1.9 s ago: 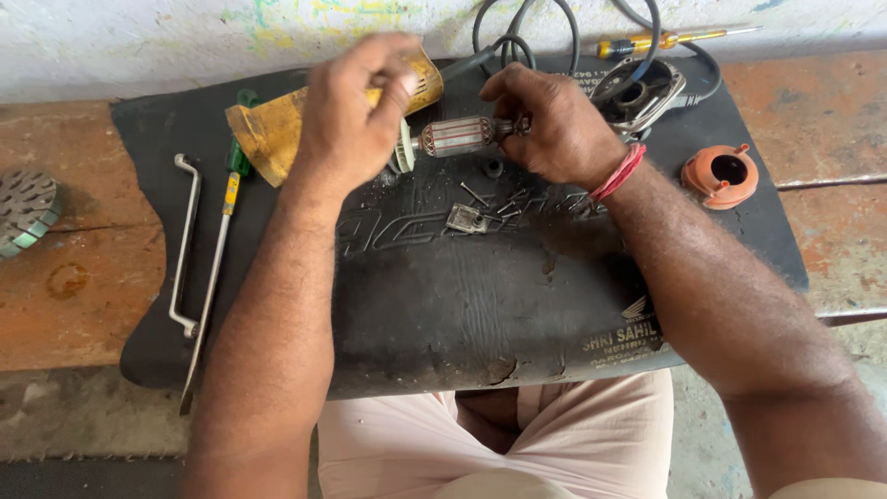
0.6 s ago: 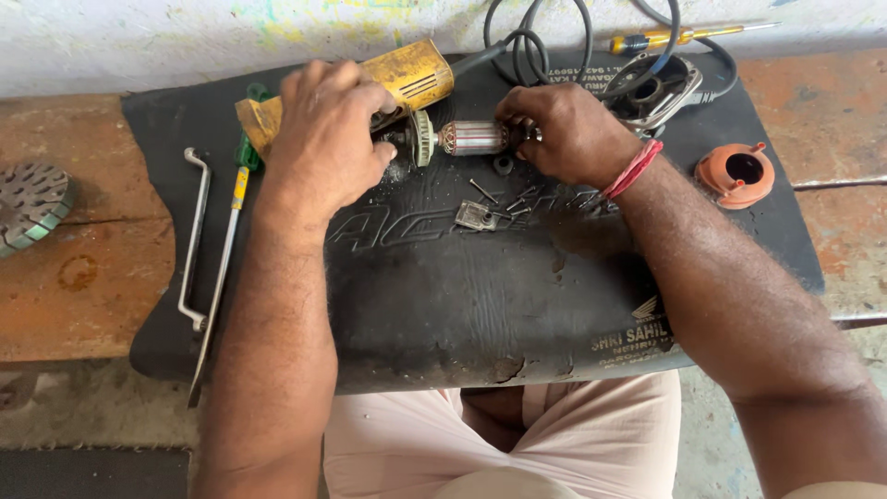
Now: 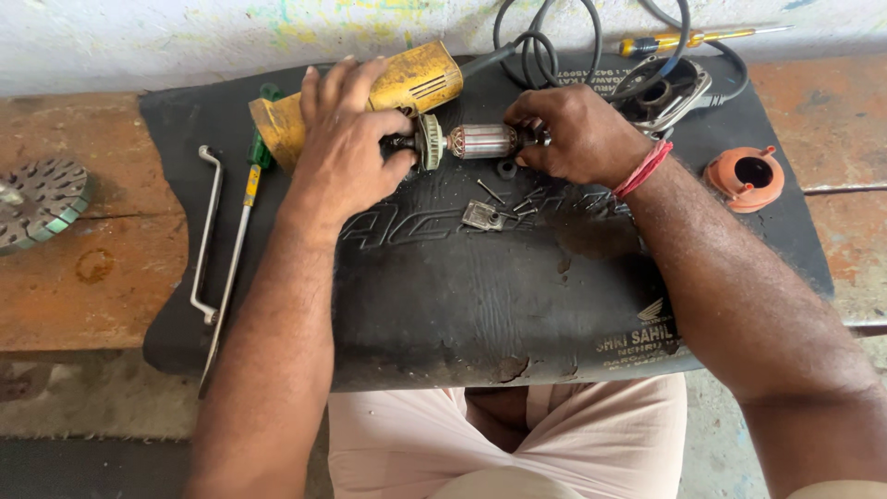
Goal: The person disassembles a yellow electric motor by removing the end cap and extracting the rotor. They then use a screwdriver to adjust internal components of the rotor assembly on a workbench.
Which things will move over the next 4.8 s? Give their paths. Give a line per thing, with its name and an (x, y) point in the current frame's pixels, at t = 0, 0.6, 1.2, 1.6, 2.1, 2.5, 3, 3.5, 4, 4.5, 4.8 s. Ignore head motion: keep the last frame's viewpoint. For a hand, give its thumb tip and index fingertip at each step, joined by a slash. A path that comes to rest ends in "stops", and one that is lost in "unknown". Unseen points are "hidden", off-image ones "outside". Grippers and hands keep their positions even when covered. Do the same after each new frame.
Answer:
motor rotor with fan: (474, 140) (472, 141) (472, 142) (472, 143) (474, 144) (475, 145) (478, 148) (492, 141) (507, 137) stops
yellow-handled screwdriver: (690, 39) (690, 39) (690, 39) (690, 39) (690, 39) (690, 39) (690, 39) (690, 39) (690, 39) (704, 46) outside
left hand: (410, 159)/(406, 132) (401, 150)/(395, 135) (412, 156)/(404, 134) (412, 157)/(404, 135) (413, 159)/(406, 137) (413, 159)/(405, 140) (244, 143)/(222, 121) (493, 148)/(494, 103) (507, 159)/(505, 123) (477, 152)/(490, 126) (474, 147)/(485, 121)
right hand: (521, 159)/(507, 118) (517, 161)/(507, 120) (513, 157)/(508, 121) (512, 158)/(508, 122) (513, 160)/(508, 121) (514, 163)/(509, 120) (506, 148)/(510, 108) outside (678, 52)/(689, 21) (710, 47)/(720, 46) (781, 6)/outside

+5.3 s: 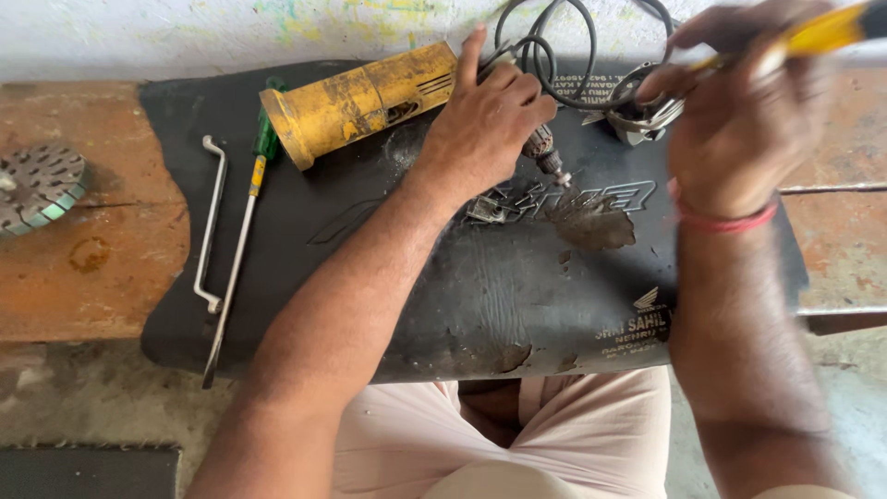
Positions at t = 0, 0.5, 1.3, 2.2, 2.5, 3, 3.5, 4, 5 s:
yellow-handled screwdriver: (783, 46) (648, 216) (568, 275) (557, 249) (565, 246) (572, 251) (577, 247) (573, 256) (604, 247)
left hand: (515, 118)/(547, 112) (513, 135)/(538, 116) (535, 126)/(534, 115) (538, 119)/(543, 120) (537, 118)/(541, 121) stops
right hand: (780, 60)/(748, 47) (644, 133)/(626, 118) (572, 178)/(587, 167) (566, 177)/(575, 171) (572, 177)/(578, 171) (568, 175)/(575, 171) (576, 172)/(580, 167) (564, 176)/(570, 168) (565, 177)/(570, 172)

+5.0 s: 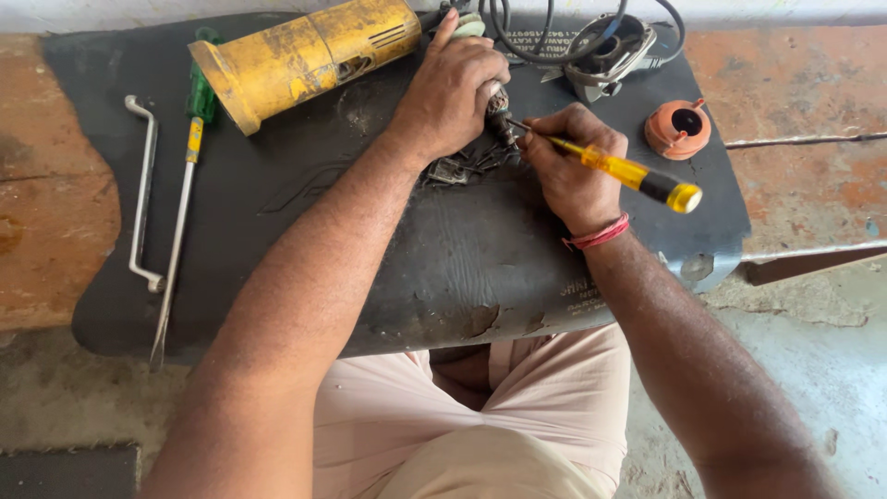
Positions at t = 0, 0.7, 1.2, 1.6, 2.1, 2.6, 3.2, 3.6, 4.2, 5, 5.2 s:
yellow-handled screwdriver: (603, 162) (609, 159) (610, 160) (608, 159) (646, 161) (627, 148) (608, 155) (614, 157) (629, 155) (618, 161) (614, 164)
right hand: (531, 136)/(535, 131) (534, 132)/(539, 130) (533, 130)/(539, 129) (530, 131)/(537, 129) (570, 117)/(574, 120) (542, 128)/(547, 127) (536, 131)/(542, 130) (535, 132)/(541, 132) (551, 129)/(557, 131) (538, 136)/(541, 133) (535, 136)/(538, 135)

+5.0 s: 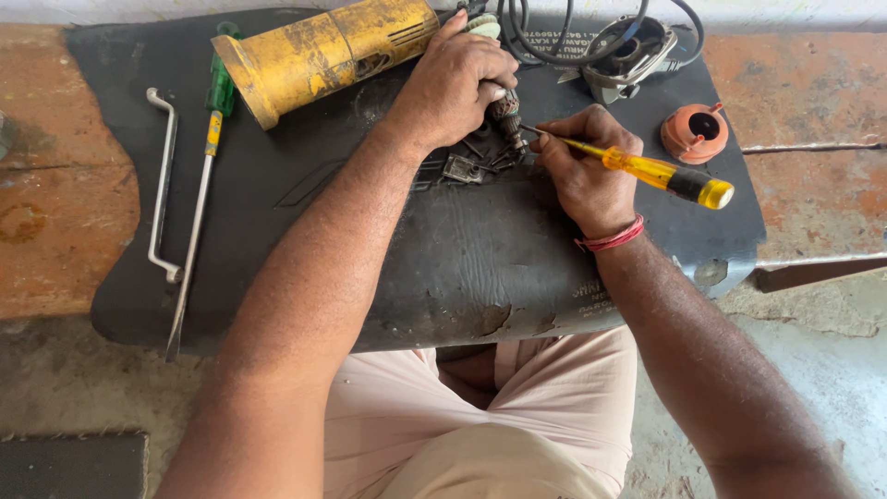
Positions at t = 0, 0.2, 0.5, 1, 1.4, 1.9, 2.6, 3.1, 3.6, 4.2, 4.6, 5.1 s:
motor rotor with fan: (502, 101) (500, 100) (502, 102) (500, 102) (501, 101) (502, 102) (491, 97) (494, 95) (496, 86) (494, 88) (504, 76) outside
yellow-handled screwdriver: (624, 161) (619, 164) (607, 167) (609, 171) (625, 170) (592, 87) (536, 120) stops
dark sandpaper strip: hidden hidden hidden hidden hidden hidden hidden hidden hidden (675, 369) (660, 145) outside
left hand: (503, 91)/(509, 88) (503, 93)/(510, 88) (502, 92)/(508, 88) (501, 92)/(508, 88) (503, 91)/(510, 85) (502, 94)/(508, 84) (489, 84)/(496, 76) (491, 87)/(504, 82) (471, 86)/(509, 76) (476, 87)/(514, 67) (482, 73)/(516, 57) (466, 30)/outside
right hand: (544, 135)/(548, 132) (541, 136)/(545, 134) (535, 136)/(544, 134) (539, 139)/(545, 136) (547, 145)/(552, 142) (577, 123)/(597, 97) (751, 309)/(743, 311) (601, 355)/(597, 363) (636, 376)/(627, 385) (747, 335)/(735, 342) (698, 140)/(713, 92) outside

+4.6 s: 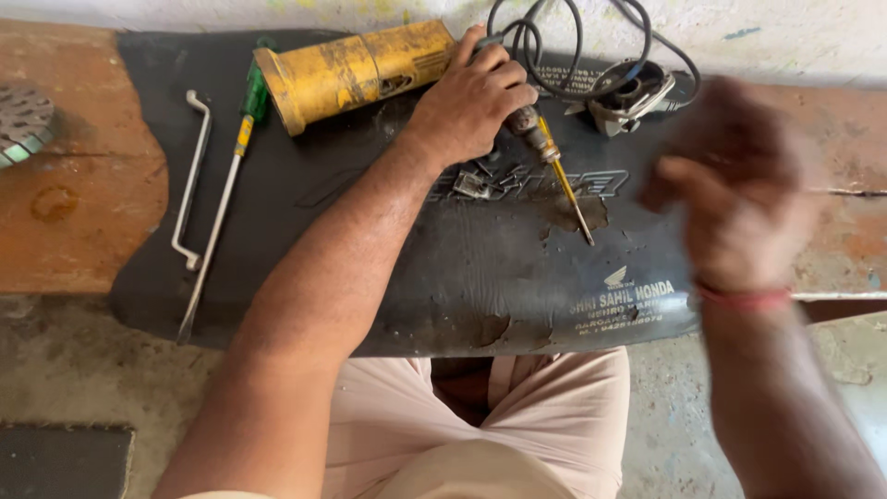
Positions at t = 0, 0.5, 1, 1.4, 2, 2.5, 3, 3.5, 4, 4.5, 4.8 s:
motor rotor with fan: (518, 114) (489, 39) (475, 53) (474, 57) (475, 63) (523, 18) (498, 47) (502, 40) (508, 42) (502, 59) (500, 44)
dark sandpaper strip: (663, 187) (562, 20) (521, 47) (504, 53) (494, 76) (536, 70) (490, 140) (493, 146) (496, 153) (500, 159) hidden
left hand: (498, 109)/(531, 97) (487, 72)/(496, 8) (451, 69)/(469, 26) (451, 66)/(468, 30) (458, 61)/(467, 49) (487, 30)/outside (494, 42)/(502, 23) (529, 53)/(507, 14) (518, 49)/(504, 4) (504, 65)/(514, 18) (532, 58)/(512, 3)
right hand: (698, 185)/(712, 143) outside (512, 90)/outside (489, 89)/(503, 27) (475, 105)/(498, 57) (507, 67)/(523, 85) (485, 120)/(496, 125) (496, 98)/(498, 88) (492, 103)/(497, 109) (492, 137)/(481, 118) (496, 101)/(504, 95)

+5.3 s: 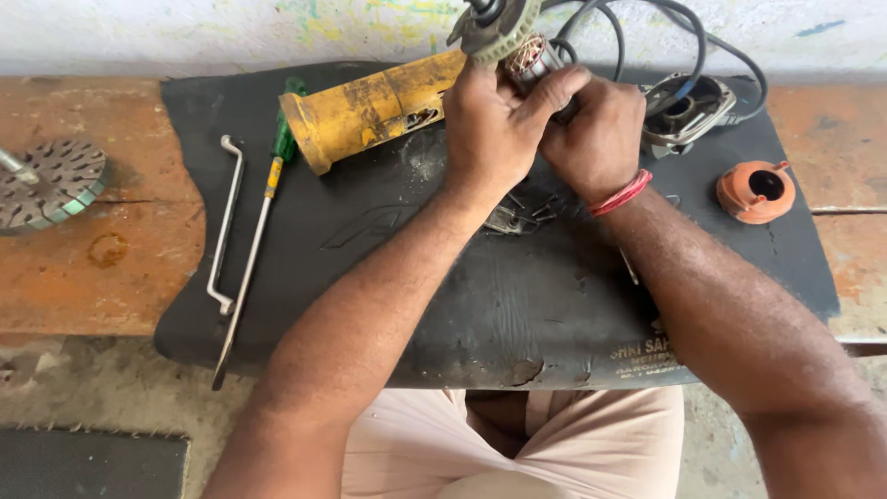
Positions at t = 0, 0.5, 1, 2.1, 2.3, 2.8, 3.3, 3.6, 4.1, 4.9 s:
motor rotor with fan: (535, 62) (535, 70) (524, 79) (529, 82) (528, 69) (521, 80) (527, 86) (510, 56) (465, 45) (466, 81)
dark sandpaper strip: hidden hidden (534, 172) (543, 180) (541, 178) (534, 173) (544, 184) (563, 154) (595, 102) (581, 79)
left hand: (575, 85)/(550, 52) (562, 82)/(539, 44) (550, 89)/(544, 46) (529, 102)/(542, 37) (557, 89)/(537, 51) (549, 90)/(543, 51) (533, 101)/(546, 32) (542, 70)/(518, 57) (463, 34)/(460, 33) (457, 48)/(459, 44)
right hand: (545, 101)/(551, 102) (536, 116)/(551, 118) (526, 151)/(530, 145) (529, 164)/(530, 155) (533, 128)/(545, 128) (530, 155)/(527, 151) (532, 169)/(531, 157) (529, 99)/(549, 91) (617, 61)/(595, 54) (566, 75)/(548, 60)

